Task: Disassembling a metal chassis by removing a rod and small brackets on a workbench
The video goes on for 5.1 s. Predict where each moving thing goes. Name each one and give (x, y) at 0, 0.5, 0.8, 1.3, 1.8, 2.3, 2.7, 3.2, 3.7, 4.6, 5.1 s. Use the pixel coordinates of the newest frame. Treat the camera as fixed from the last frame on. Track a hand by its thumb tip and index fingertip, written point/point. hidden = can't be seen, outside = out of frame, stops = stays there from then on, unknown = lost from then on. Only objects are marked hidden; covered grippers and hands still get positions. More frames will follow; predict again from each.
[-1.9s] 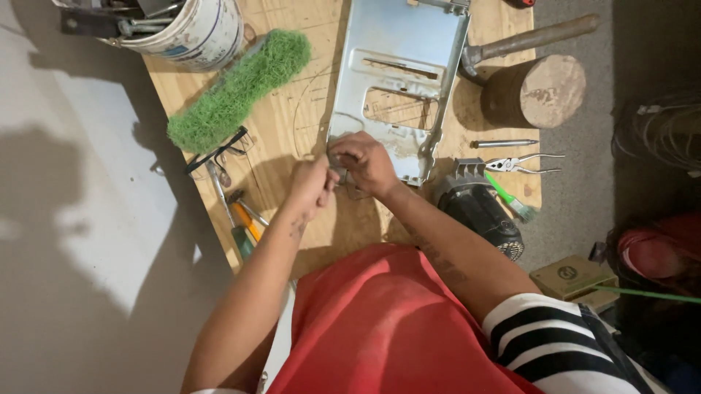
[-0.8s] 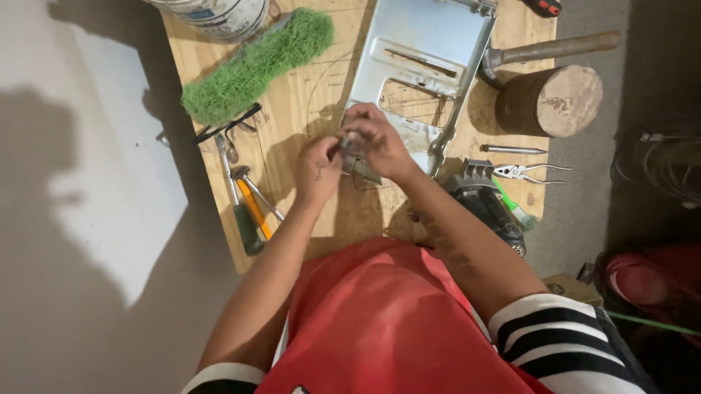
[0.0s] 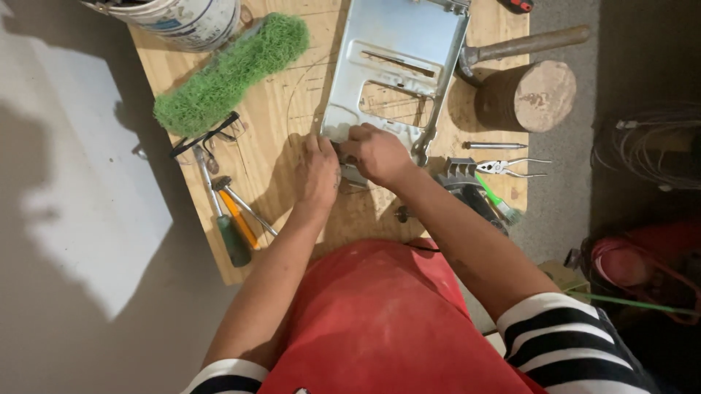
metal chassis tray: (394, 79) (394, 78) (392, 78) (389, 82) (389, 83) (390, 84) (390, 84) (390, 84) (391, 83) (428, 113) (416, 148)
small metal L-bracket: hidden hidden (328, 169) (328, 169) (328, 169) (328, 169) (328, 169) (328, 169) (330, 172) (393, 118) (345, 182)
small silver screw: hidden hidden (297, 161) (293, 171) (293, 173) (295, 175) (295, 175) (295, 175) (295, 175) hidden hidden
left hand: (325, 151)/(321, 147) (323, 159)/(319, 157) (297, 162)/(290, 165) (293, 172)/(286, 176) (293, 176)/(284, 176) (310, 206)/(317, 191) (281, 181)/(285, 184) (333, 190)/(325, 175) (329, 185)/(323, 188) (407, 145)/(401, 110) (356, 199)/(342, 170)
right hand: (345, 157)/(353, 157) (337, 157)/(343, 160) (341, 151)/(344, 157) (334, 157)/(338, 159) (339, 153)/(337, 153) (316, 202)/(319, 194) (330, 185)/(336, 189) (385, 194)/(386, 179) (387, 181)/(388, 181) (518, 89)/(531, 67) (491, 112)/(492, 99)

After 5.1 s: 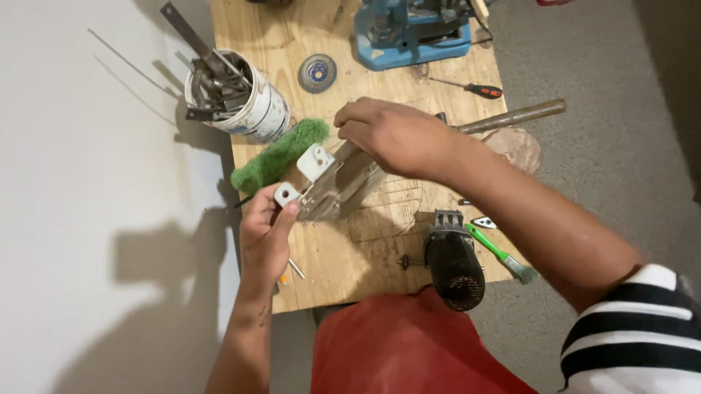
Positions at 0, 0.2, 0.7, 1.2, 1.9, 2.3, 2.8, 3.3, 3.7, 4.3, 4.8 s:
small metal L-bracket: (287, 196) (275, 201) (270, 193) (274, 203) (282, 212) (285, 214) (286, 213) (280, 207) (286, 209) (287, 217) (295, 222)
black hex key: hidden hidden (327, 241) (306, 221) (311, 226) (312, 232) (317, 231) (309, 257) (296, 247) (304, 247) (303, 241)
left hand: (293, 206)/(288, 190) (282, 209)/(278, 196) (273, 203)/(273, 185) (277, 209)/(277, 195) (291, 220)/(287, 203) (292, 223)/(289, 206) (291, 221)/(289, 206) (285, 214)/(284, 200) (287, 217)/(287, 206) (288, 221)/(293, 210) (294, 228)/(299, 219)
right hand: (346, 147)/(353, 141) (363, 192)/(344, 166) (339, 241)/(328, 230) (321, 222)/(311, 217) (318, 228)/(305, 245) (315, 240)/(312, 262) (333, 240)/(324, 228) (319, 247)/(313, 252) (300, 226)/(290, 244) (306, 230)/(294, 250) (292, 240)/(286, 258)

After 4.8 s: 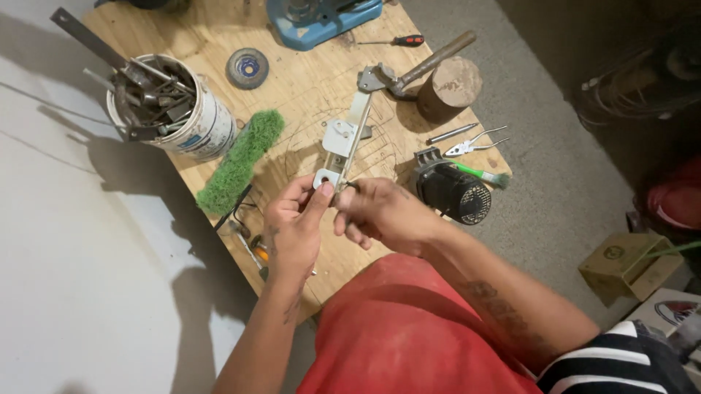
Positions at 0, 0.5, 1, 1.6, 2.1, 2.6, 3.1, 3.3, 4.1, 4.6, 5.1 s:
black hex key: (346, 190) (351, 204) (358, 182) (351, 194) (357, 190) (355, 197) (373, 168) (369, 179) (354, 213) (352, 208) (369, 177)
left hand: (328, 184)/(328, 175) (323, 186)/(324, 179) (334, 181)/(331, 169) (326, 179)/(320, 166) (329, 179)/(318, 166) (326, 177)/(317, 167) (326, 176)/(319, 173) (328, 174)/(322, 172) (334, 173)/(326, 168) (333, 174)/(325, 170) (312, 169)/(303, 166)
right hand: (334, 194)/(335, 214) (332, 227)/(340, 211) (370, 176)/(362, 165) (356, 239)/(329, 233) (401, 218)/(353, 201) (375, 222)/(351, 201) (366, 187)/(357, 153) (355, 197)/(353, 170) (349, 188)/(352, 178) (347, 188)/(354, 177) (367, 177)/(359, 186)

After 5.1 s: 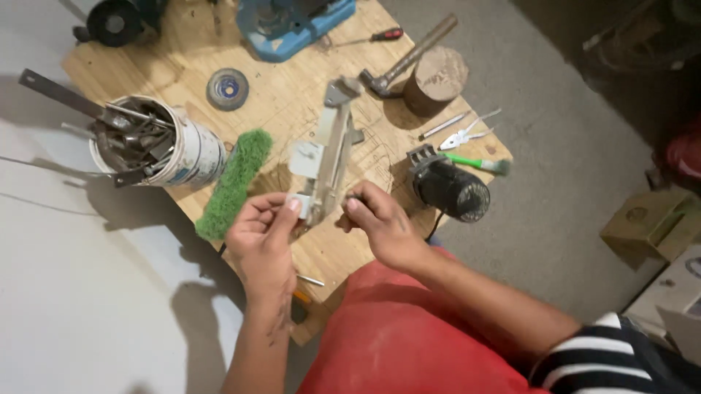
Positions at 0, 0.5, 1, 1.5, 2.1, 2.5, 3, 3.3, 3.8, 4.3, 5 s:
metal chassis tray: (329, 151) (332, 151) (332, 146) (331, 145) (331, 146) (331, 145) (328, 163) (321, 168) stops
small metal L-bracket: (300, 205) (299, 205) (297, 204) (296, 204) (297, 203) (296, 204) (282, 209) (274, 214) (267, 212) (283, 206) (279, 203)
black hex key: (353, 198) (342, 200) (343, 202) (343, 204) (339, 199) (343, 193) (349, 117) (324, 134) (321, 134) (332, 135) (325, 135)
left hand: (293, 199)/(285, 197) (296, 199)/(288, 196) (294, 199)/(285, 196) (290, 199)/(283, 195) (292, 198)/(285, 196) (292, 200)/(285, 196) (274, 203)/(266, 198) (259, 207)/(252, 206) (243, 202)/(246, 193) (259, 168)/(272, 176) (259, 171)/(257, 181)
right hand: (350, 199)/(344, 208) (312, 208)/(316, 203) (312, 213)/(321, 190) (317, 208)/(318, 198) (316, 204)/(314, 201) (318, 202)/(315, 197) (337, 108)/(324, 108) (310, 126)/(308, 126) (310, 130)/(307, 129) (321, 130)/(316, 128) (317, 130)/(315, 130)

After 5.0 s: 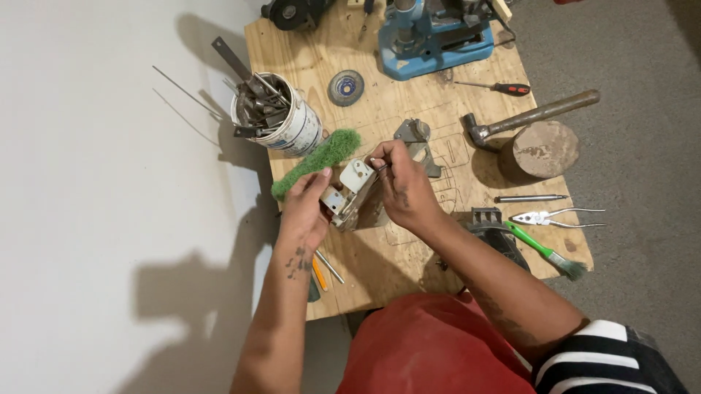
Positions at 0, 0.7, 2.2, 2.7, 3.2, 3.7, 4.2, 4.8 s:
metal chassis tray: (370, 192) (376, 197) (420, 217) (402, 185) (396, 183) (390, 179) (398, 182) (396, 183)
small metal L-bracket: (333, 200) (308, 219) (331, 225) stops
left hand: (325, 171)/(323, 177) (303, 223)/(295, 208) (388, 266)/(387, 258) (368, 236)/(364, 222) (367, 231)/(367, 211) (375, 270)/(375, 264) (377, 266)/(383, 260) (376, 279)/(379, 273)
right hand: (380, 161)/(378, 160) (384, 165)/(382, 163) (440, 253)/(438, 249) (402, 238)/(400, 239) (397, 231)/(397, 229) (392, 230)/(390, 227) (419, 241)/(417, 235) (373, 273)/(374, 271)

